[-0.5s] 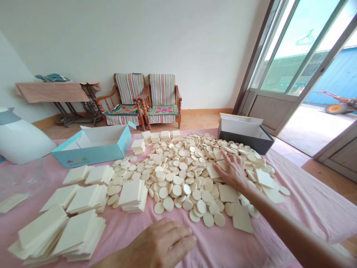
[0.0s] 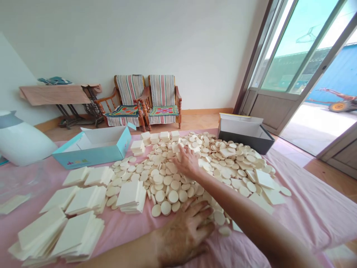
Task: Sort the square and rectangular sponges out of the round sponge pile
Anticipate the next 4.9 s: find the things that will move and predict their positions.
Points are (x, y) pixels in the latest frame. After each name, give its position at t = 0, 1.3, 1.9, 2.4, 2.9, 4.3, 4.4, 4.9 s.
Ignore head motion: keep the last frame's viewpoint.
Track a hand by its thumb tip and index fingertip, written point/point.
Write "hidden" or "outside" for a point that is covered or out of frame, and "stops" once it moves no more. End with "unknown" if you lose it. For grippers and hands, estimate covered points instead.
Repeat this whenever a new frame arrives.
stack of cream square sponges: hidden (214, 161) (211, 158) (206, 157) (189, 164) (177, 197) (174, 207) (158, 228)
left hand: (211, 256)/(220, 228) (224, 240)/(230, 223) (217, 197)/(216, 197) (192, 187)/(195, 183) (186, 197)/(189, 195) (171, 180)/(179, 180) (169, 184)/(178, 185) (154, 206)/(165, 205)
right hand: (173, 158)/(180, 145) (214, 167)/(212, 158) (213, 163)/(209, 155) (205, 161)/(205, 154) (183, 167)/(192, 164) (179, 208)/(171, 174) (176, 219)/(168, 181) (158, 223)/(157, 224)

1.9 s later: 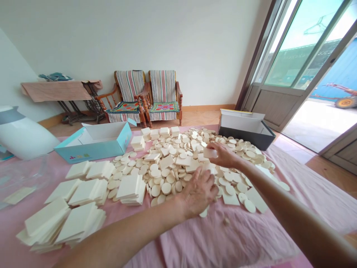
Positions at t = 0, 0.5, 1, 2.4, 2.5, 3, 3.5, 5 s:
stack of cream square sponges: (210, 153) (205, 153) (188, 159) (175, 190) (173, 199) (158, 217) (154, 216) (189, 142)
left hand: (214, 191)/(214, 191) (190, 181)/(193, 177) (184, 191)/(187, 188) (169, 174)/(177, 174) (167, 177)/(176, 179) (153, 199)/(163, 198) (147, 200)/(160, 196) (167, 142)/(163, 145)
right hand: (212, 159)/(208, 151) (203, 156)/(204, 150) (182, 162)/(191, 159) (176, 201)/(169, 168) (173, 210)/(166, 175) (156, 214)/(155, 215) (148, 241)/(143, 215) (184, 148)/(186, 136)

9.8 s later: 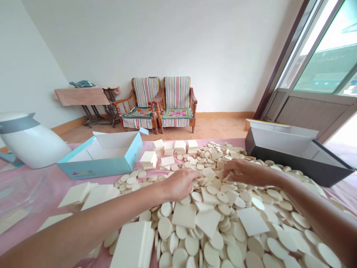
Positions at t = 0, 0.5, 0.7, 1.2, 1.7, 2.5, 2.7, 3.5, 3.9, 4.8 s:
cream square sponge: (209, 195) (209, 195) (209, 195) (196, 194) (185, 211) (169, 166) (173, 154) (162, 159) (162, 162) (163, 164)
cream square sponge: (185, 214) (185, 214) (185, 214) (185, 214) (184, 217) (171, 168) (173, 156) (163, 160) (164, 163) hidden
cream square sponge: (156, 196) (156, 196) (156, 196) (156, 196) (156, 196) (156, 196) (156, 196) (156, 196) (156, 196) (146, 201)
left hand: (188, 182)/(202, 179) (180, 193)/(186, 194) (178, 194)/(185, 194) (166, 180)/(170, 181) (161, 189)/(166, 190) (175, 169)/(170, 166) (157, 159)/(154, 157) (143, 158)/(142, 159) (142, 159)/(142, 158) (142, 165)/(142, 164)
right hand: (229, 177)/(225, 180) (222, 173)/(207, 169) (215, 176)/(203, 167) (205, 207)/(199, 194) (185, 230)/(190, 213) (167, 173)/(174, 163) (166, 162)/(177, 152) (160, 167)/(166, 157) (163, 173)/(165, 160) (147, 210)/(142, 200)

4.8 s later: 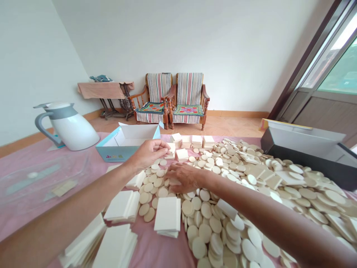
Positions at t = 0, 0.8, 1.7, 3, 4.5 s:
cream square sponge: (175, 181) (190, 182) stops
small bunch of cream square sponges: hidden hidden (209, 179) (197, 158) (196, 174)
left hand: (172, 150)/(170, 150) (177, 176)/(178, 176) (181, 182)/(192, 175) (196, 151)/(197, 158) (33, 197)/(37, 198)
right hand: (172, 190)/(167, 181) (227, 163)/(226, 159) (210, 187)/(208, 176) (196, 160)/(195, 148) (191, 184)/(194, 166)

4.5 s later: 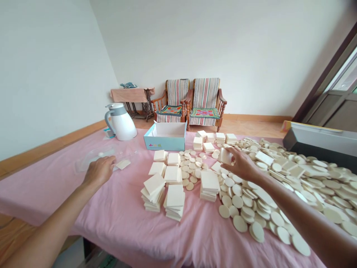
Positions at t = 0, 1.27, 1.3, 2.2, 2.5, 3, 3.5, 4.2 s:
stack of cream square sponges: (209, 147) (209, 147) (209, 147) (206, 145) (208, 135) (138, 154) (140, 161) (143, 159)
small bunch of cream square sponges: (226, 156) (205, 144) (204, 144) (205, 142) (207, 132) (137, 152) (140, 158) (143, 156)
left hand: (114, 162)/(114, 164) (142, 157)/(141, 149) (142, 158)/(141, 150) (146, 169)/(147, 163) (145, 168)/(146, 162) (131, 169)/(131, 159) (141, 170)/(138, 154) (148, 156)/(136, 141)
right hand: (222, 163)/(223, 151) (209, 154)/(202, 143) (209, 154)/(202, 143) (208, 153)/(204, 142) (205, 143)/(207, 133) (140, 165)/(140, 152) (140, 160)/(144, 150) (217, 185)/(215, 160)

